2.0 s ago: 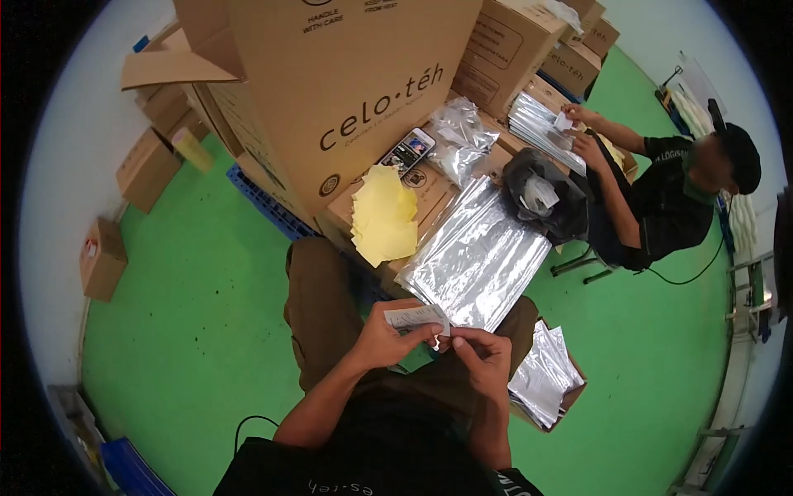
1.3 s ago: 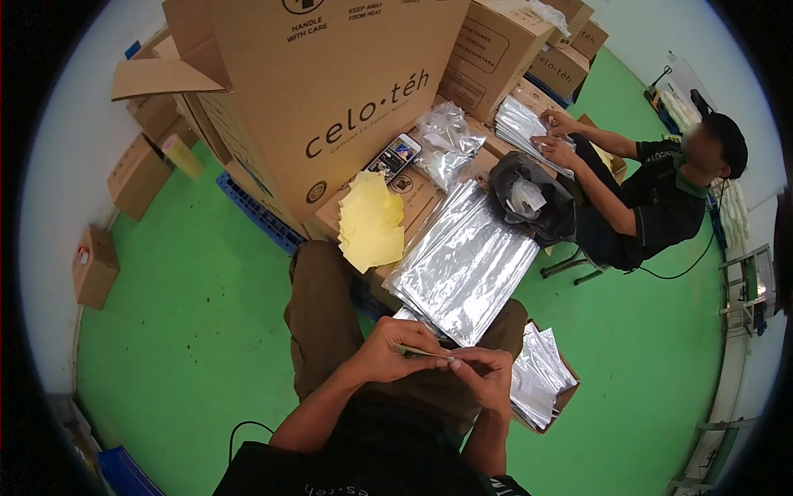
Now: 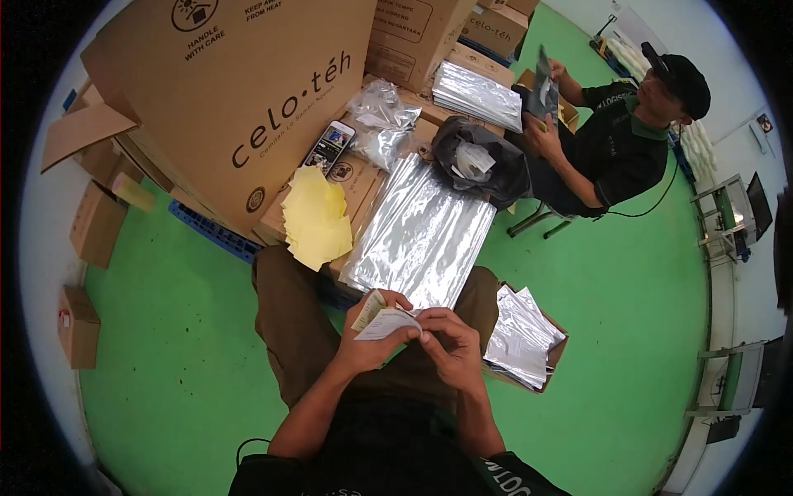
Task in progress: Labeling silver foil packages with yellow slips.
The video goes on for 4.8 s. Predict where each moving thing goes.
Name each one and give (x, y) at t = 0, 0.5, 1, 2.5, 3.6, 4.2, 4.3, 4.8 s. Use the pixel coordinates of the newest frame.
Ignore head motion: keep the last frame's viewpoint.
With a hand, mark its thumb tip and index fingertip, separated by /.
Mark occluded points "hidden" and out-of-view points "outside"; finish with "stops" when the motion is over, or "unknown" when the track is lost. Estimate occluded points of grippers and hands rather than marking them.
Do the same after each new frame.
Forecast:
small stack of white labels: (382, 320) (372, 305) (336, 276) (287, 221) (393, 307) (375, 321) (380, 331) (385, 345)
white printed label: (393, 324) (414, 327) (476, 280) (426, 240) hidden hidden hidden hidden
yellow backing slip: hidden hidden (377, 283) (320, 228) hidden hidden hidden hidden
silver foil pouch: (423, 238) (423, 238) (423, 238) (423, 245) (526, 340) stops
left hand: (418, 330)/(404, 311) (402, 317)/(405, 289) (360, 272)/(367, 265) (302, 223)/(296, 227) (415, 315)/(413, 315) (402, 334)/(401, 325) (404, 339)/(405, 330) (406, 349)/(411, 338)
right hand: (416, 341)/(419, 322) (434, 336)/(437, 323) (481, 276)/(493, 272) (463, 262)/(472, 268) (490, 328)/(491, 329) (418, 339)/(411, 334) (418, 342)/(413, 337) (419, 346)/(416, 342)

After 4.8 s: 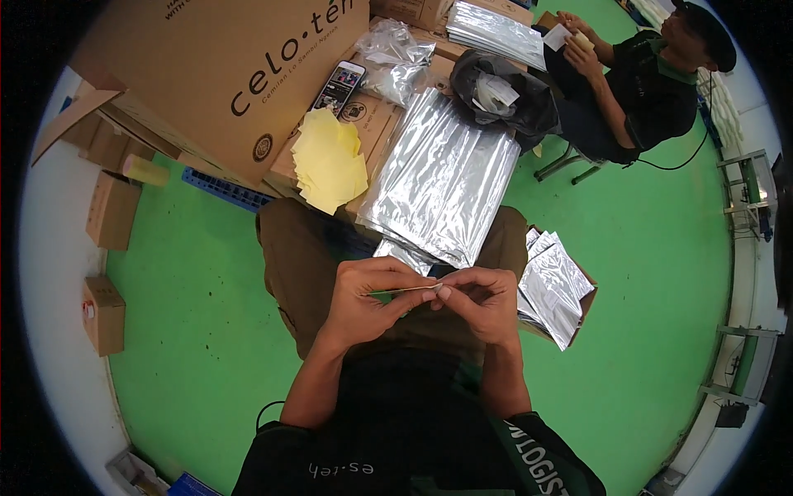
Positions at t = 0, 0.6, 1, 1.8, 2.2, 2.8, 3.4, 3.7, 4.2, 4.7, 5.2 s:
small stack of white labels: (404, 289) (398, 284) (397, 278) (400, 267) (460, 172) (453, 173) hidden hidden hidden hidden hidden
silver foil pouch: (444, 182) (444, 182) (444, 182) (444, 182) (444, 182) (451, 178) (540, 282) (567, 285) (552, 283) stops
left hand: (428, 293)/(433, 280) (424, 294)/(424, 285) (428, 302)/(434, 276) (393, 262)/(396, 251) (358, 175)/(355, 140) (388, 205)/(395, 191) (395, 206)/(396, 179) (354, 222)/(347, 203) (307, 248)/(297, 242) (326, 244)/(313, 238) (321, 243)/(309, 237)
right hand: (442, 290)/(438, 285) (440, 296)/(435, 286) (425, 298)/(444, 288) (426, 272)/(447, 251) (459, 169)/(493, 172) (483, 190)/(494, 194) (557, 305)/(565, 324) (554, 297)/(567, 301) (492, 108)/(499, 80) (501, 109)/(505, 95) (499, 99)/(502, 96)

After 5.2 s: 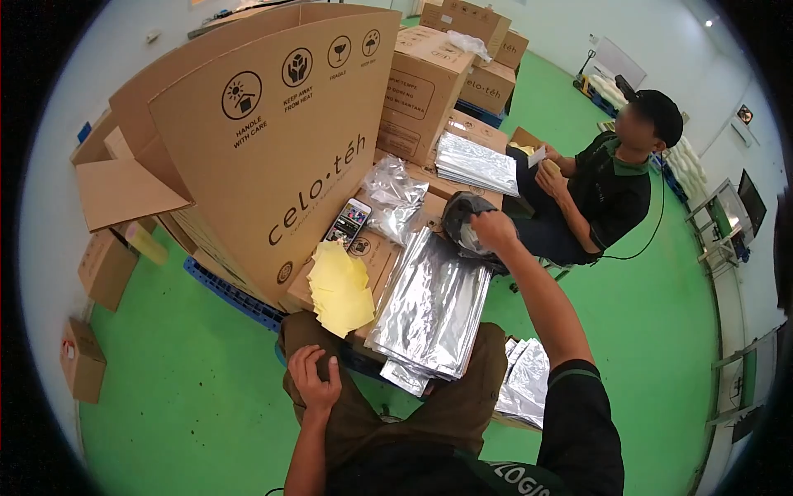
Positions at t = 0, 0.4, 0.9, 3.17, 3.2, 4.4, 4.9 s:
left hand: (331, 360)/(322, 354) (331, 359)/(323, 354) (328, 359)/(320, 355) (403, 406)/(404, 383) (399, 403)/(399, 382) (406, 423)/(405, 417) (412, 421)/(411, 413)
right hand: (479, 232)/(481, 229) (479, 247)/(479, 241) (489, 231)/(480, 222) (392, 426)/(395, 394) (392, 427)/(395, 395) (417, 426)/(412, 420) (423, 420)/(416, 417)

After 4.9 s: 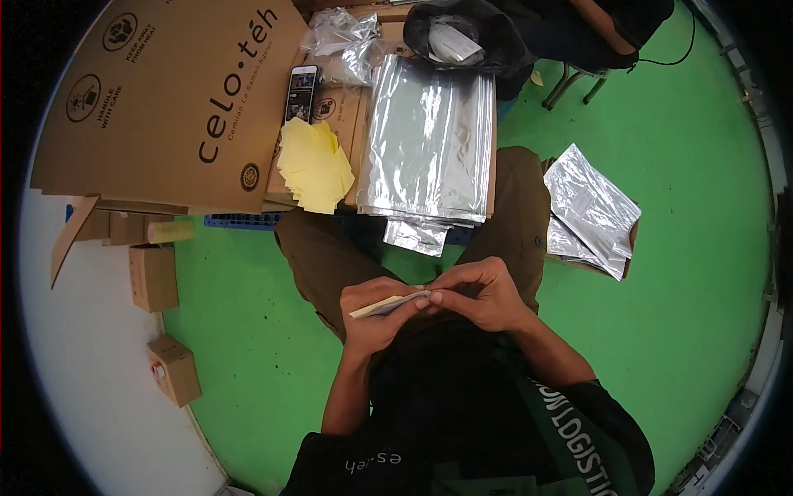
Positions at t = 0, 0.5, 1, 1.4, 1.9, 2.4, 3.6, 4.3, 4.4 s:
stack of white labels: (389, 304) (388, 310) (386, 308) (387, 306) (348, 230) (400, 211) (344, 211) (265, 192) (274, 210)
white printed label: hidden hidden hidden hidden (442, 185) (419, 137) (446, 143) (585, 221) (585, 223)
yellow backing slip: hidden hidden hidden hidden (377, 214) (426, 217) (374, 201) hidden hidden
silver foil pouch: (429, 143) (429, 143) (429, 143) (429, 143) (429, 143) (429, 143) (452, 145) (590, 225) (591, 225)
left hand: (424, 298)/(420, 288) (422, 304)/(417, 293) (419, 303)/(415, 295) (422, 320)/(424, 297) (365, 214)/(369, 207) (409, 208)/(401, 195) (362, 200)/(362, 192) (273, 184)/(261, 176) (283, 203)/(275, 182)
right hand: (435, 295)/(428, 292) (433, 300)/(424, 297) (432, 305)/(426, 299) (422, 307)/(437, 294) (454, 184)/(465, 179) (434, 132)/(468, 131) (495, 145)/(499, 148) (575, 238)/(569, 241) (563, 241)/(564, 251)

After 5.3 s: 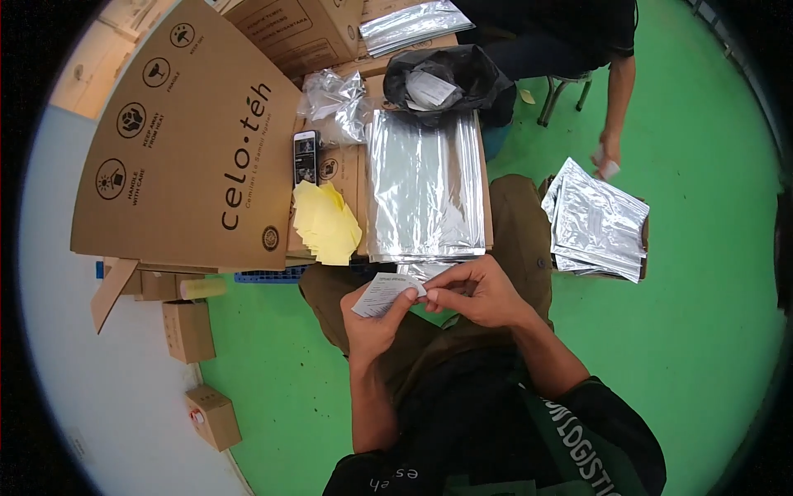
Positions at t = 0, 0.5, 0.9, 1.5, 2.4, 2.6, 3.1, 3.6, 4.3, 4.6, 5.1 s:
stack of white labels: (387, 294) (390, 307) (388, 305) (392, 313) (392, 311) (393, 313) (391, 284) (397, 240) (410, 227) (406, 228) (342, 244)
white printed label: hidden hidden hidden hidden hidden hidden hidden (434, 179) (424, 180) (424, 180) (462, 187)
yellow backing slip: hidden hidden hidden hidden hidden hidden hidden (423, 248) (429, 240) (432, 234) (372, 230)
silver foil pouch: (424, 185) (424, 185) (424, 185) (424, 185) (424, 185) (424, 185) (424, 185) (424, 185) (424, 185) (429, 183) (464, 187)
left hand: (412, 291)/(409, 285) (420, 303)/(416, 296) (419, 303)/(415, 296) (421, 309)/(418, 301) (424, 307)/(420, 300) (423, 315)/(423, 305) (424, 284)/(411, 272) (406, 234)/(398, 234) (411, 230)/(406, 221) (412, 223)/(403, 215) (354, 236)/(349, 234)
right hand: (432, 296)/(424, 292) (436, 300)/(427, 298) (435, 304)/(426, 300) (432, 312)/(426, 306) (434, 310)/(426, 303) (432, 319)/(433, 311) (430, 306)/(430, 286) (430, 176)/(457, 176) (459, 179)/(481, 170) (468, 176)/(473, 179) (507, 176)/(509, 175)

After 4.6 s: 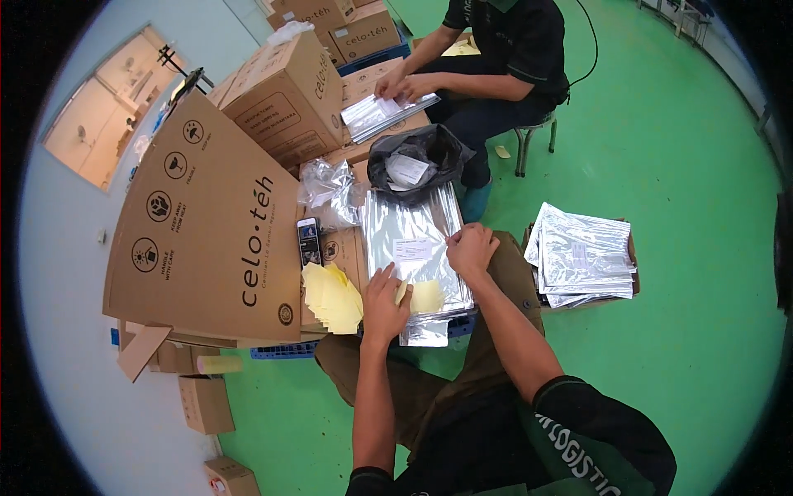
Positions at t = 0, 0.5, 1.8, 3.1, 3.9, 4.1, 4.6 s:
stack of white labels: (401, 294) (347, 314) (386, 346) (394, 362) (397, 342) (377, 337) (418, 327)
white printed label: (413, 249) (445, 251) hidden hidden hidden hidden hidden
yellow backing slip: (425, 296) (372, 299) hidden hidden hidden hidden hidden
silver foil pouch: (416, 252) (445, 251) (556, 275) hidden hidden hidden hidden
white printed label: hidden hidden hidden hidden hidden (420, 313) (418, 245)
yellow backing slip: hidden hidden hidden hidden hidden (393, 322) (436, 332)
left hand: (407, 289)/(398, 283) (357, 306)/(353, 305) (406, 334)/(400, 327) (420, 354)/(417, 350) (421, 335)/(414, 328) (395, 324)/(390, 322) (423, 327)/(418, 322)
right hand: (451, 240)/(456, 241) (484, 232)/(486, 232) (429, 335)/(428, 324) (431, 356)/(425, 351) (424, 348)/(423, 332) (434, 315)/(439, 303) (414, 246)/(441, 232)

